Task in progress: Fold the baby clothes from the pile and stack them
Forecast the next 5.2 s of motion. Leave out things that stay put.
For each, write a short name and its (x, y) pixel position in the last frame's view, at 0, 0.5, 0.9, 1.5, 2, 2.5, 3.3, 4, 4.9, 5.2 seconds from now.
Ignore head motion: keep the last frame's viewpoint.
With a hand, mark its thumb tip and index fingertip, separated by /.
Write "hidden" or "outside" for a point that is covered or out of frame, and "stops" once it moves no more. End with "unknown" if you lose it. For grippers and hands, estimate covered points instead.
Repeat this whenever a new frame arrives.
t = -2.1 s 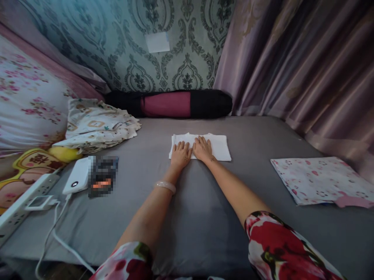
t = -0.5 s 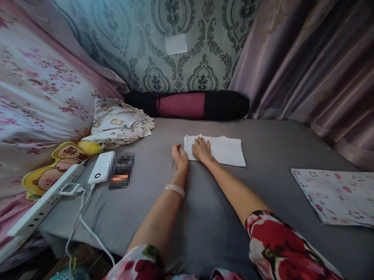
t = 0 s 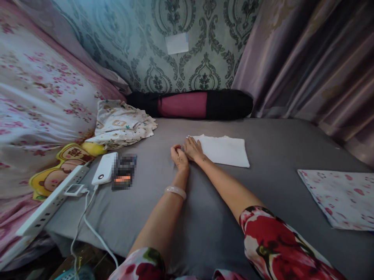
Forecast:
left hand: (177, 150)/(180, 146) (182, 148)/(185, 145) (199, 152)/(202, 150) (200, 151)/(201, 152) (201, 152)/(201, 152) (201, 152)/(201, 152) (201, 152)/(200, 149) (197, 140)/(197, 140) (192, 138)/(194, 138) (190, 130)/(194, 127)
right hand: (184, 145)/(186, 139) (187, 144)/(189, 139) (202, 145)/(203, 140) (210, 145)/(211, 140) (212, 147)/(213, 141) (220, 147)/(222, 142) (231, 147)/(234, 142) (237, 141)/(234, 141) (238, 140)/(234, 139) (245, 133)/(242, 129)

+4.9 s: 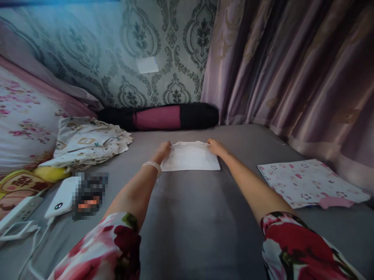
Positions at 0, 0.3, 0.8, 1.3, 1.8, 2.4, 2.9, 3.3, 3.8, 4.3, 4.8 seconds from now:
white baby garment: (191, 156) (189, 152) (191, 163) (187, 175) stops
left hand: (168, 149)/(171, 148) (164, 141)/(168, 138) (166, 160)/(165, 162) (164, 185)/(168, 182) (158, 188)/(165, 184) (184, 167)/(184, 161) (185, 167)/(184, 161) (183, 166)/(180, 161) (174, 165)/(170, 161) (172, 165)/(168, 160) (170, 166)/(166, 160)
right hand: (209, 146)/(207, 145) (213, 139)/(210, 136) (218, 161)/(213, 159) (219, 182)/(209, 177) (219, 184)/(211, 182) (190, 165)/(189, 159) (187, 167)/(187, 160) (190, 166)/(190, 160) (199, 165)/(203, 158) (203, 163)/(205, 158) (205, 164)/(209, 158)

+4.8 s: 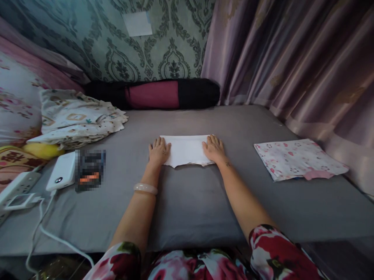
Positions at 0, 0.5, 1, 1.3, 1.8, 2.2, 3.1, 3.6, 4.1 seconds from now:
left hand: (169, 144)/(164, 139) (178, 146)/(173, 140) (179, 146)/(174, 140) (185, 149)/(181, 142) (185, 149)/(184, 141) (185, 152)/(187, 145) (163, 147)/(168, 142) (154, 143)/(158, 140) (152, 143)/(156, 139)
right hand: (204, 143)/(208, 137) (198, 144)/(201, 137) (197, 144)/(200, 137) (193, 147)/(195, 139) (191, 148)/(191, 140) (188, 152)/(188, 143) (177, 145)/(181, 138) (166, 147)/(170, 139) (162, 145)/(165, 138)

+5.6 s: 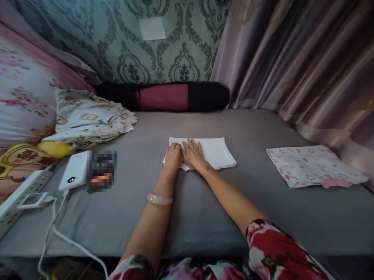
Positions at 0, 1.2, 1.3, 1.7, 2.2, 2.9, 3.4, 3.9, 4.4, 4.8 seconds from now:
left hand: (181, 150)/(183, 148) (181, 150)/(183, 147) (182, 150)/(183, 147) (185, 151)/(184, 147) (187, 151)/(184, 147) (187, 151)/(184, 148) (187, 151)/(184, 147) (185, 150)/(183, 146) (170, 147)/(167, 146) (170, 148)/(168, 148)
right hand: (183, 149)/(183, 142) (197, 147)/(200, 141) (197, 147)/(200, 141) (202, 147)/(204, 141) (204, 148)/(206, 141) (210, 147)/(213, 142) (214, 148)/(217, 141) (216, 147)/(217, 141) (228, 145)/(227, 150) (221, 147)/(223, 149)

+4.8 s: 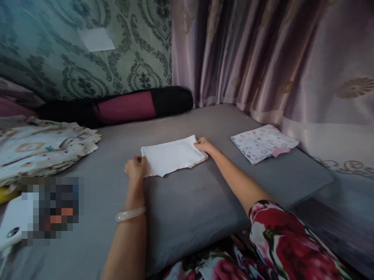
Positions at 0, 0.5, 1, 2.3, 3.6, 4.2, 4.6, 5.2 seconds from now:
white baby garment: (172, 156) (170, 157) (175, 155) (272, 135) (259, 143) (257, 143) (265, 141) (265, 141)
left hand: (144, 158)/(142, 159) (146, 157)/(143, 159) (156, 146)/(152, 149) (248, 135)/(247, 140) (243, 143)/(244, 145) (242, 145)/(242, 146) (217, 151)/(217, 150) (192, 156)/(192, 157)

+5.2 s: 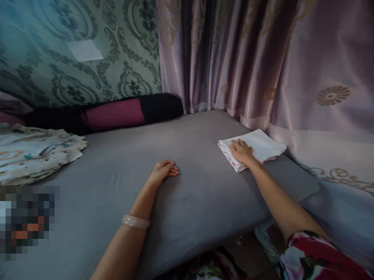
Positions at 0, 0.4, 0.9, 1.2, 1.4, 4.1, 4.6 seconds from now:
cream cartoon-print baby garment: (30, 152) (30, 152) (30, 152) (30, 152) (30, 152) (12, 151) hidden
left hand: (176, 163)/(175, 164) (175, 163)/(175, 164) (174, 163)/(176, 163) (176, 162)/(175, 164) (172, 165)/(171, 166) outside unknown
right hand: (232, 145)/(232, 142) (222, 150)/(220, 144) (222, 151)/(221, 144) (214, 153)/(214, 148) (198, 163)/(197, 156) (185, 175)/(183, 167) (185, 175)/(183, 168)

